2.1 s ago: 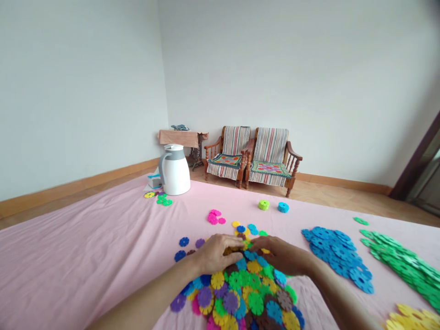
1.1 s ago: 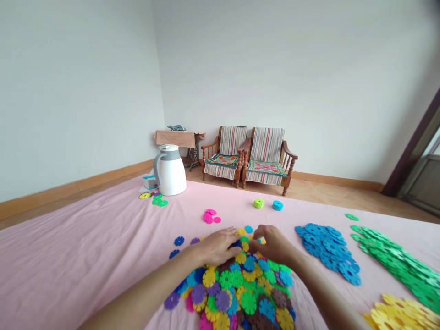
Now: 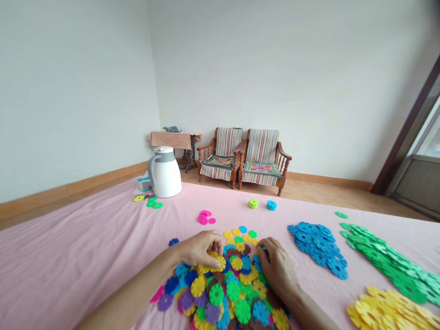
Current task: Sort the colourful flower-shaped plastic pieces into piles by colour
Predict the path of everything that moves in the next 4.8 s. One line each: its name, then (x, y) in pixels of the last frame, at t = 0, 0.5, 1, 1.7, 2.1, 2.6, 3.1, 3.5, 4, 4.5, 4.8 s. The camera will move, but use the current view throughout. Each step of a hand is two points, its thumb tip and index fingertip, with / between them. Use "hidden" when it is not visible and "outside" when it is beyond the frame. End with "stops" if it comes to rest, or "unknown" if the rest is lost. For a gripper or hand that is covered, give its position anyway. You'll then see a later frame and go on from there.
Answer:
small yellow flower piece: hidden hidden hidden hidden (230, 250) (230, 223) (227, 221) stops
green flower piece: (252, 234) (252, 234) (252, 234) (252, 234) (252, 234) (252, 234) (252, 234) (252, 234) (252, 234) (256, 234) (258, 226)
left hand: (220, 271)/(221, 259) (228, 230)/(225, 230) (248, 254)/(245, 256) (229, 222)/(230, 220) (230, 262)/(233, 252) (227, 226)/(228, 228) (245, 237)/(255, 235) (239, 244)/(252, 252) (207, 237)/(217, 241) (201, 243)/(211, 245) (201, 244)/(211, 246)
right hand: (261, 247)/(257, 251) (263, 249)/(257, 248) (277, 238)/(272, 235) (278, 237)/(274, 236) (277, 237)/(273, 238) (276, 238)/(272, 238) (279, 245)/(271, 234) (278, 243)/(269, 238) (267, 242)/(266, 238) (259, 233)/(259, 231) (269, 227)/(267, 227)

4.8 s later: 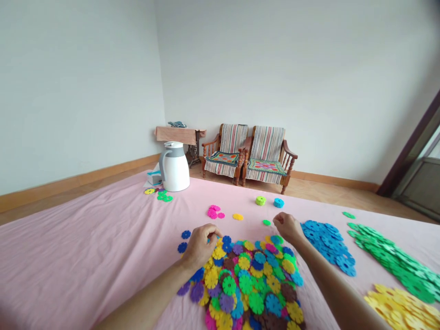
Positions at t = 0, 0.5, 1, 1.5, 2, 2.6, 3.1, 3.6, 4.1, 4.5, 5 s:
green flower piece: (276, 239) (277, 239) (271, 224) (271, 224) (271, 224) (271, 224) (271, 224) hidden hidden hidden hidden
green flower piece: hidden hidden hidden (280, 249) (276, 223) (276, 223) (276, 223) hidden hidden hidden hidden
green flower piece: hidden hidden hidden hidden hidden (286, 258) (279, 241) (275, 224) stops
right hand: (277, 223)/(274, 223) (285, 243)/(281, 238) (283, 230)/(282, 233) (283, 252)/(283, 249) (281, 227)/(281, 229) (297, 267)/(292, 259) (283, 245)/(281, 245) (280, 235)/(278, 235) (280, 241)/(277, 240) (280, 241)/(276, 240) (269, 231)/(270, 231)

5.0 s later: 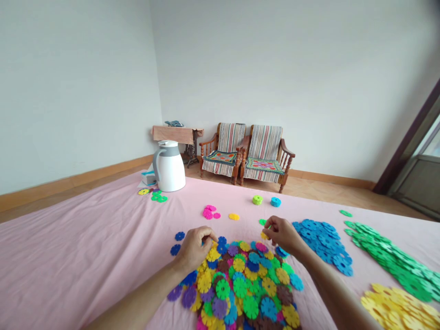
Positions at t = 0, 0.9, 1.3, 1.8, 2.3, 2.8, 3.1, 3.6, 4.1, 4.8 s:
small yellow flower piece: (265, 236) (238, 217) stops
pink flower piece: (261, 247) (261, 245) (261, 245) (250, 243) (230, 241) (208, 217) stops
yellow flower piece: hidden hidden hidden hidden hidden hidden hidden (214, 251) (216, 250) (222, 233)
left hand: (209, 240)/(218, 244) (208, 240)/(218, 244) (209, 240)/(218, 244) (213, 241)/(221, 247) (231, 249)/(229, 249) (207, 222)/(206, 229) (209, 211)/(208, 218) (213, 258)/(217, 246) (215, 256)/(218, 251) (223, 230)/(220, 229)
right hand: (266, 231)/(266, 231) (262, 249)/(261, 244) (263, 250)/(263, 243) (251, 242)/(252, 239) (235, 241)/(235, 233) (262, 231)/(259, 231) stops

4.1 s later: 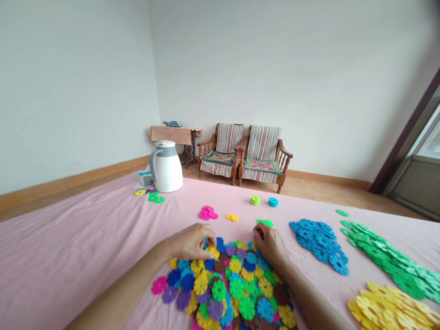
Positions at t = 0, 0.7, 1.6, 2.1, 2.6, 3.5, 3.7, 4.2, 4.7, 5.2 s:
yellow flower piece: (212, 251) (219, 234) (235, 221) stops
yellow flower piece: hidden hidden (202, 238) (200, 237) (202, 229) (232, 226) stops
light blue flower piece: hidden hidden (209, 236) (209, 236) (209, 236) (211, 236) (211, 237) (212, 231) (218, 235) (224, 240)
left hand: (211, 257)/(215, 252) (220, 231)/(218, 230) (210, 226)/(214, 225) (197, 241)/(201, 235) (205, 229)/(202, 225) (208, 237)/(212, 234) (207, 241)/(213, 236) (212, 230)/(208, 237) (210, 248)/(209, 253) (227, 236)/(230, 241)
right hand: (257, 231)/(255, 236) (257, 231)/(255, 235) (258, 232)/(256, 235) (257, 232)/(255, 235) (257, 231)/(255, 236) (258, 232)/(255, 236) (257, 232)/(255, 236) (256, 233)/(254, 236) (240, 244)/(251, 257) (238, 243)/(230, 243)

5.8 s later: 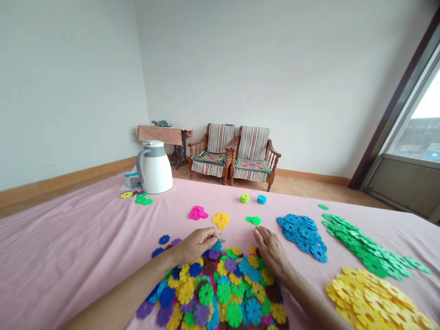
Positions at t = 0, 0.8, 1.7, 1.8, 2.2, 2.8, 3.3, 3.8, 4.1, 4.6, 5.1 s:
light blue flower piece: (217, 245) (223, 243) (236, 248) (232, 252) (269, 253) (271, 259) stops
light blue flower piece: hidden hidden hidden hidden (234, 255) (234, 254) (235, 252) (272, 253) stops
left hand: (220, 240)/(221, 246) (224, 238)/(222, 244) (210, 219)/(209, 228) (210, 220)/(210, 228) (210, 223)/(209, 231) stops
right hand: (255, 232)/(252, 230) (227, 248)/(228, 246) (242, 249)/(243, 256) (238, 252)/(239, 259) (275, 249)/(275, 252) (236, 261)/(228, 252) (239, 250)/(231, 251) (270, 240)/(266, 242) (234, 296)/(222, 266) (235, 280)/(224, 273) (233, 275)/(223, 268)

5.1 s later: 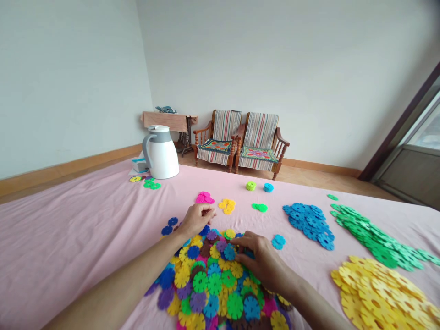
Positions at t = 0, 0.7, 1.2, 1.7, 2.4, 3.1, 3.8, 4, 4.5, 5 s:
light blue flower piece: (230, 252) (240, 240) (267, 246) (296, 254) stops
light blue flower piece: hidden (242, 254) (242, 254) (243, 252) (266, 237) (272, 240) (278, 243) stops
green flower piece: hidden hidden hidden hidden (246, 251) (245, 248) (238, 249) stops
right hand: (238, 256)/(229, 249) (246, 238)/(241, 241) (272, 233)/(267, 232) (248, 261)/(242, 255) (268, 234)/(268, 237) (251, 254)/(246, 247) (244, 255)/(239, 249) (244, 255)/(240, 246) (240, 251)/(235, 245) (240, 254)/(239, 244)

